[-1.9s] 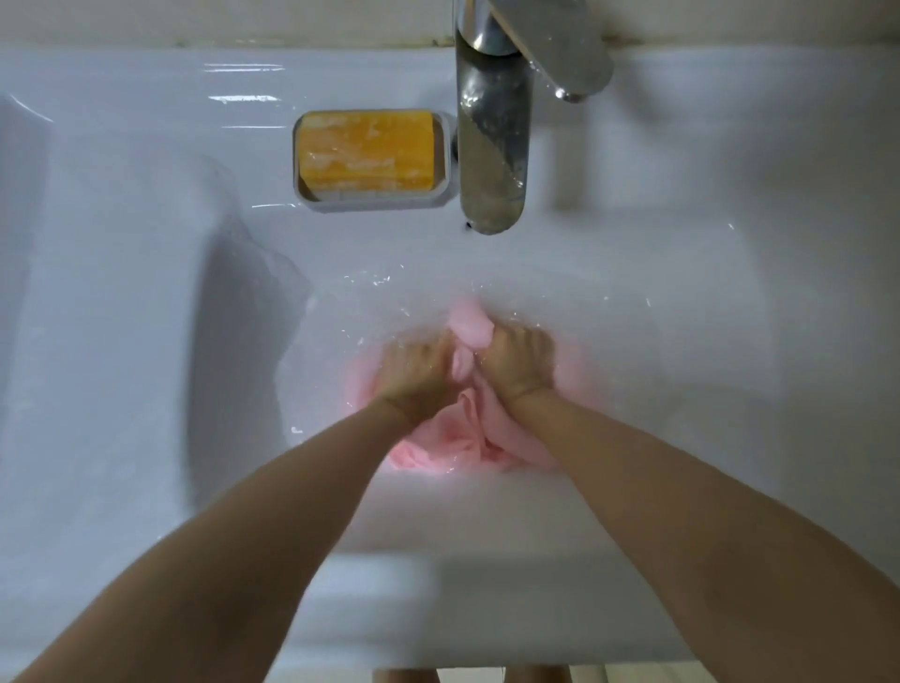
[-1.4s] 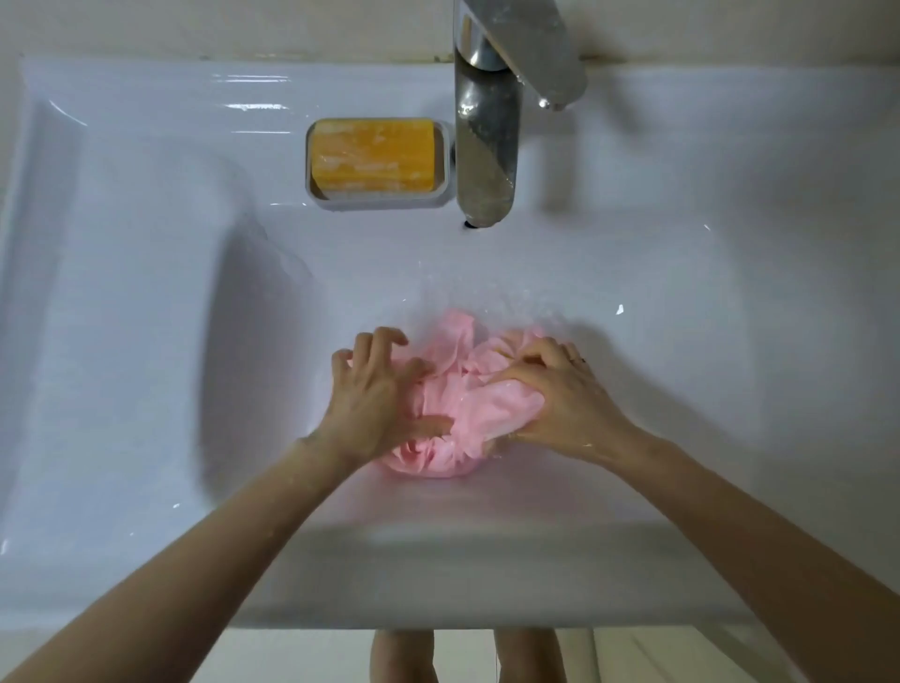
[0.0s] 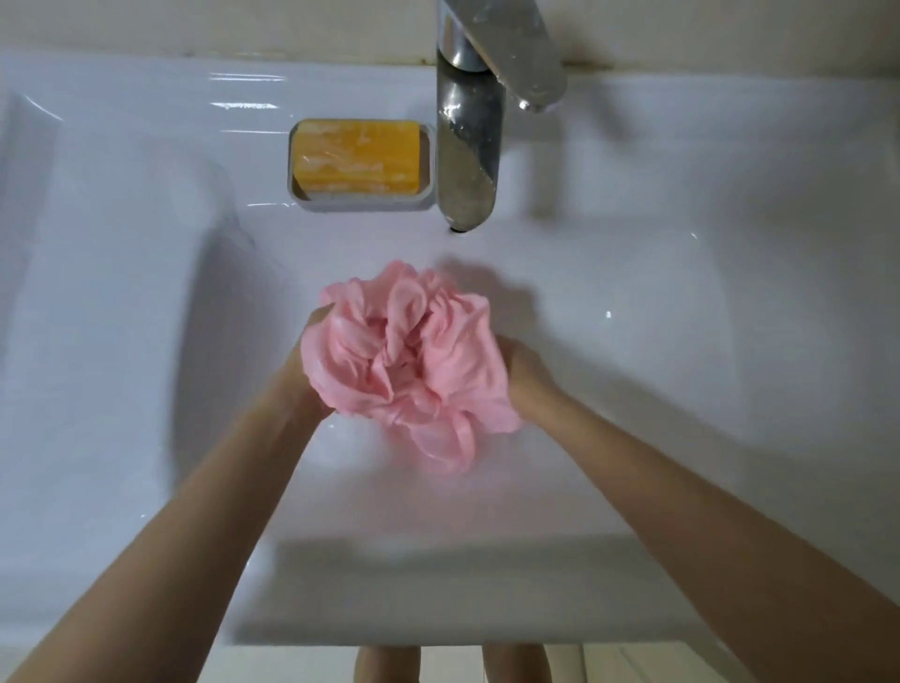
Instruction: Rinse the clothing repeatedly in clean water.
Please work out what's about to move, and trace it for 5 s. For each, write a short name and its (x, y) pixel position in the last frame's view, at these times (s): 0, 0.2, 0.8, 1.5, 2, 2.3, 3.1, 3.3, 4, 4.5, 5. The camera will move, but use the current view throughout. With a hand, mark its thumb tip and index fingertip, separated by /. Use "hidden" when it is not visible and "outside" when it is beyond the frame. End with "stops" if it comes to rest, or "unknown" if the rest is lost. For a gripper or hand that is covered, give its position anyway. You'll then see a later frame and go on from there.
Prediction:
pink garment: (411, 358) (403, 351) (377, 364) (358, 367) (344, 389) (345, 405) (353, 428) (356, 428) (339, 442) stops
left hand: (352, 294)/(395, 328) (407, 284)/(361, 295) (396, 387)/(364, 307) (344, 402)/(310, 332) (306, 419)/(305, 358) (314, 441)/(313, 384) (321, 452)/(355, 413) (324, 450)/(361, 431) (328, 469)/(355, 441) (312, 445)/(332, 425) (324, 427)/(319, 402)
right hand: (474, 360)/(475, 362) (420, 389)/(434, 353) (435, 430)/(434, 415) (446, 427)/(444, 394) (480, 458)/(480, 435) (500, 447)/(500, 450) (507, 449)/(507, 460) (506, 448)/(507, 461) (311, 392)/(337, 350) (343, 396)/(363, 403) (362, 398)/(370, 414)

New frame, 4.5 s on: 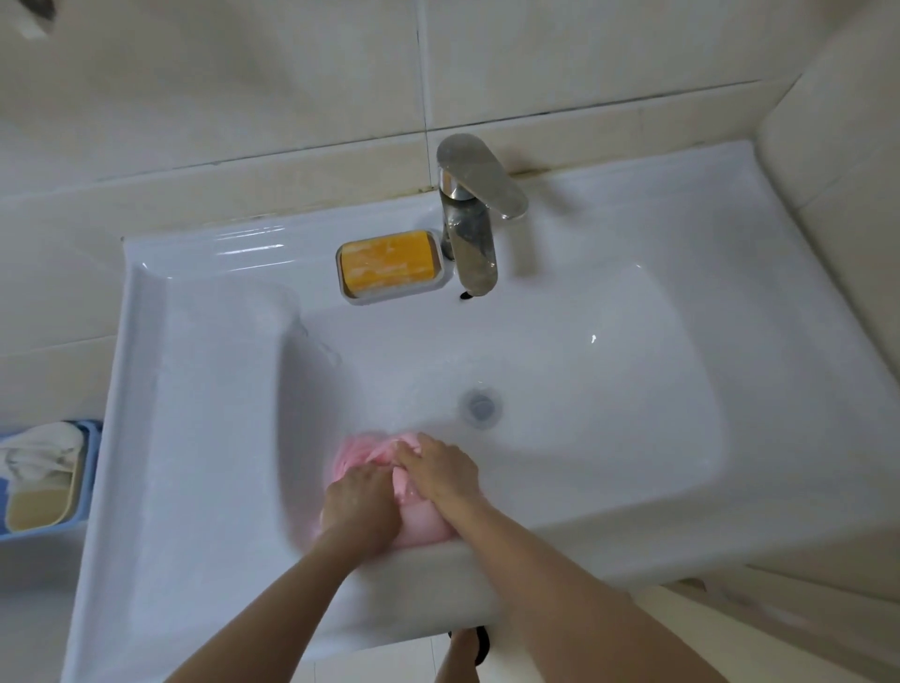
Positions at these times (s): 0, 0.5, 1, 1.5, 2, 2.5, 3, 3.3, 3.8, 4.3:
pink garment: (398, 489) (402, 490) (408, 498) (408, 493) (416, 479) (443, 485) stops
left hand: (384, 489)/(394, 472) (390, 474)/(379, 456) (408, 479)/(407, 453) (410, 466)/(406, 479) (410, 467)/(416, 463) (406, 484)/(410, 476) (397, 496)/(404, 445) (395, 497)/(403, 452) (400, 493)/(406, 454) (395, 501)/(402, 449)
right hand: (401, 444)/(414, 451) (415, 444)/(422, 458) (411, 455)/(427, 449) (401, 499)/(417, 472) (418, 469)/(412, 457) (500, 423)/(506, 392) (517, 433)/(490, 392) (515, 438)/(488, 401) (514, 435)/(488, 429) (549, 321)/(535, 283)

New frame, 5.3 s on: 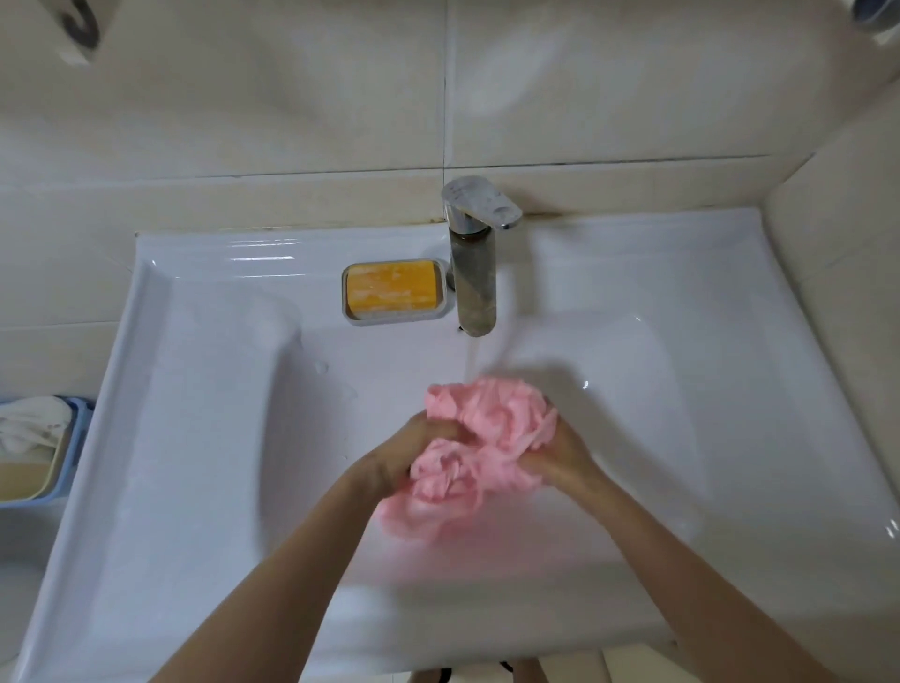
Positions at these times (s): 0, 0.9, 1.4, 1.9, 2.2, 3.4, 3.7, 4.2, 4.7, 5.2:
pink garment: (471, 451) (463, 448) (480, 459) (465, 437) (462, 427) (432, 403) (468, 410) (468, 439) (449, 464) (446, 473)
left hand: (467, 445)/(473, 446) (449, 502)/(452, 454) (442, 483)/(421, 427) (419, 433)/(418, 398) (398, 459)/(371, 387) (450, 470)/(431, 446) (423, 387)/(392, 371) (510, 491)/(468, 411) (454, 451)/(456, 461) (444, 467)/(445, 467)
right hand: (494, 455)/(505, 409) (475, 476)/(477, 424) (510, 405)/(500, 406) (519, 400)/(534, 364) (559, 424)/(539, 376) (471, 406)/(441, 379) (524, 419)/(515, 412) (469, 408)/(509, 371) (448, 468)/(454, 457) (429, 469)/(437, 457)

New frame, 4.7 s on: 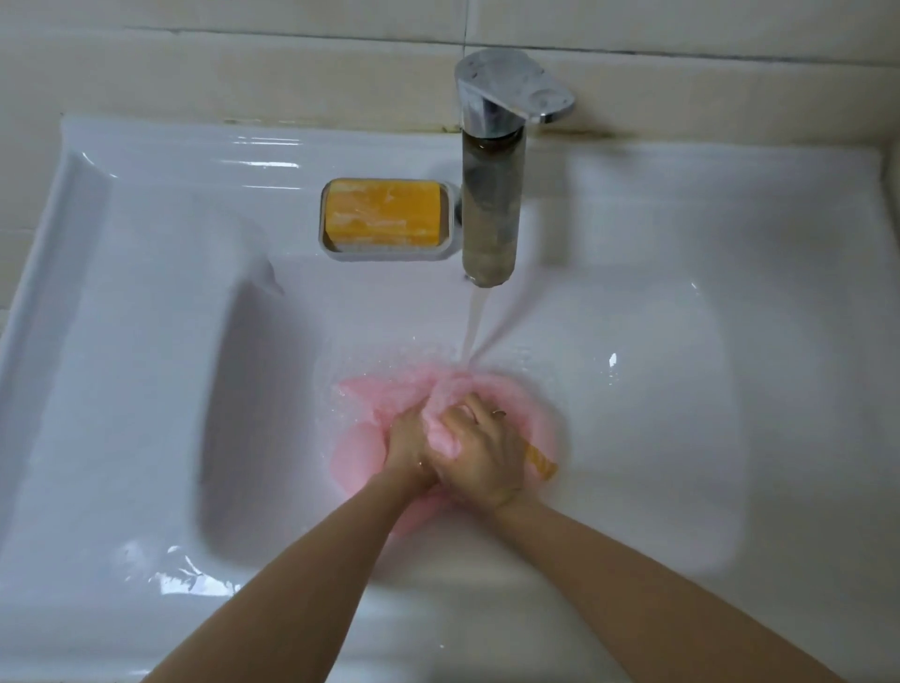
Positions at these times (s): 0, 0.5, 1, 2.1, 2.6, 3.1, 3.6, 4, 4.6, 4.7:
pink garment: (439, 434) (434, 444) (443, 441) (432, 441) (432, 434) (431, 424) (432, 429) (464, 422) (471, 416) (463, 418)
left hand: (447, 419)/(448, 430) (433, 436)/(435, 435) (452, 442)/(442, 440) (450, 406)/(446, 370) (451, 461)/(453, 418) (461, 420)/(439, 411) (466, 452)/(456, 395) (462, 495)/(445, 399) (465, 409)/(448, 389) (460, 400)/(449, 409)
right hand: (437, 441)/(444, 427) (413, 440)/(425, 427) (451, 389)/(464, 393) (454, 408)/(469, 366) (462, 378)/(475, 380) (468, 349)/(491, 338) (484, 348)/(489, 349) (475, 479)/(479, 376) (477, 401)/(480, 407) (480, 395)/(480, 409)

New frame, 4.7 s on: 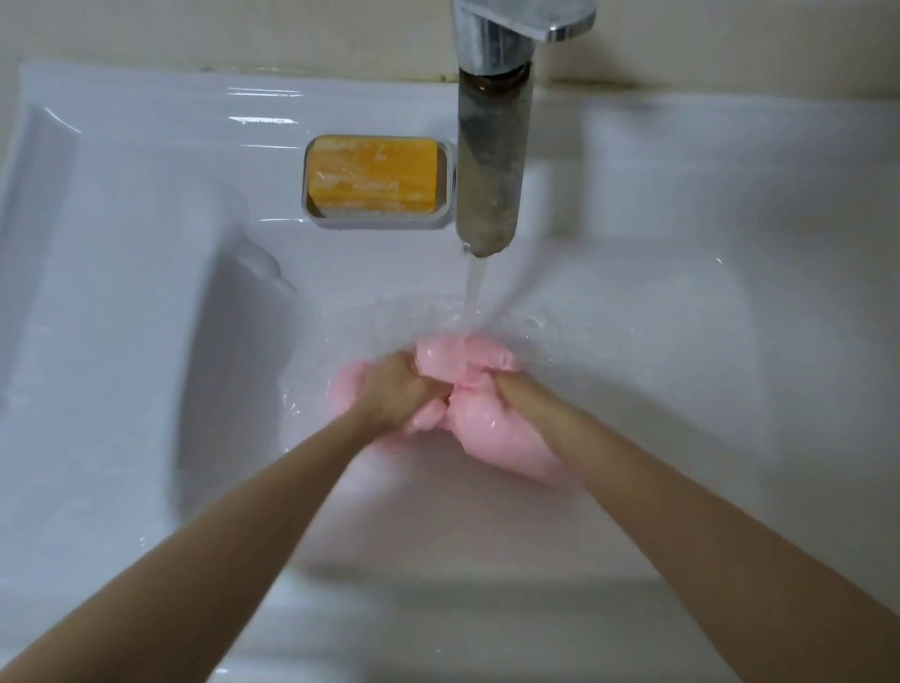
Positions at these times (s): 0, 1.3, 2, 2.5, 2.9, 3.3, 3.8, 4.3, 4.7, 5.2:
pink garment: (461, 401) (475, 400) (501, 396) (523, 413) (485, 413) (464, 426) (470, 398) (471, 394) (473, 384) (465, 372)
left hand: (458, 382)/(445, 392) (479, 382)/(460, 336) (447, 403)/(410, 348) (449, 456)/(472, 399) (461, 358)/(457, 360) (472, 467)/(443, 376) (448, 374)/(439, 366) (478, 414)/(441, 356) (455, 393)/(440, 350) (463, 340)/(448, 325)
right hand: (480, 378)/(480, 393) (490, 328)/(495, 322) (627, 161)/outside (624, 249)/(610, 152) (487, 347)/(492, 339) (465, 429)/(482, 372) (467, 364)/(480, 369) (472, 412)/(488, 335) (458, 368)/(470, 340) (483, 289)/(476, 298)

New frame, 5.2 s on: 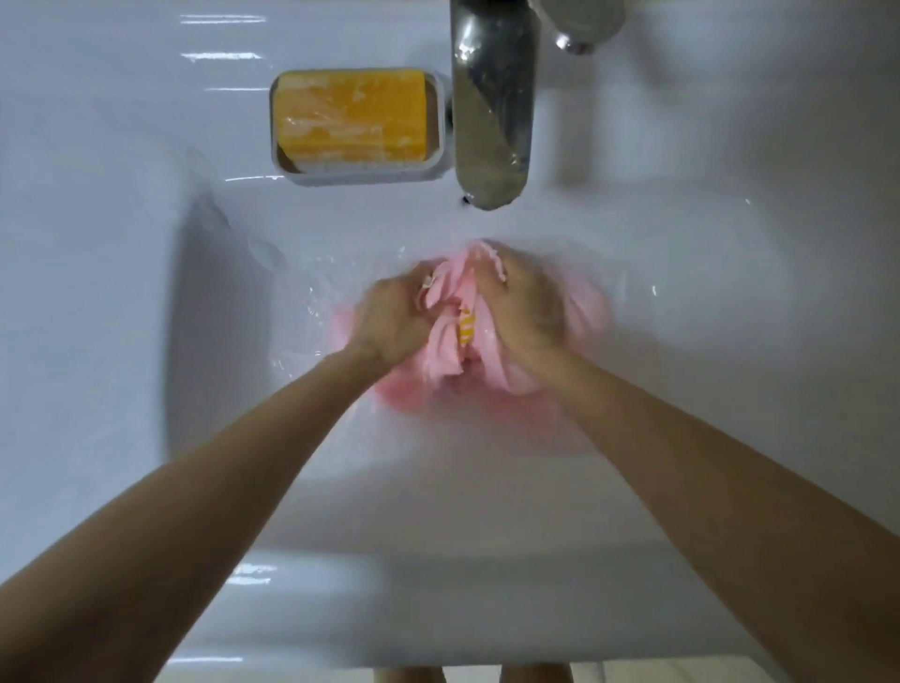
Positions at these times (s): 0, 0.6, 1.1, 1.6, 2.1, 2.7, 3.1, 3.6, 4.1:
pink garment: (468, 338) (484, 338) (474, 370) (495, 393) (490, 369) (491, 365) (503, 358) (494, 369) (486, 362)
left hand: (465, 304)/(447, 289) (403, 436)/(471, 383) (464, 300)/(455, 308) (456, 407)/(441, 336) (464, 355)/(447, 343) (477, 410)/(449, 313) (442, 351)/(441, 316) (466, 368)/(425, 276) (453, 373)/(435, 371)
right hand: (483, 246)/(476, 256) (510, 431)/(487, 383) (475, 311)/(483, 305) (504, 387)/(544, 325) (473, 331)/(494, 317) (469, 366)/(479, 300) (470, 303)/(481, 298) (490, 342)/(497, 290) (438, 331)/(454, 315)

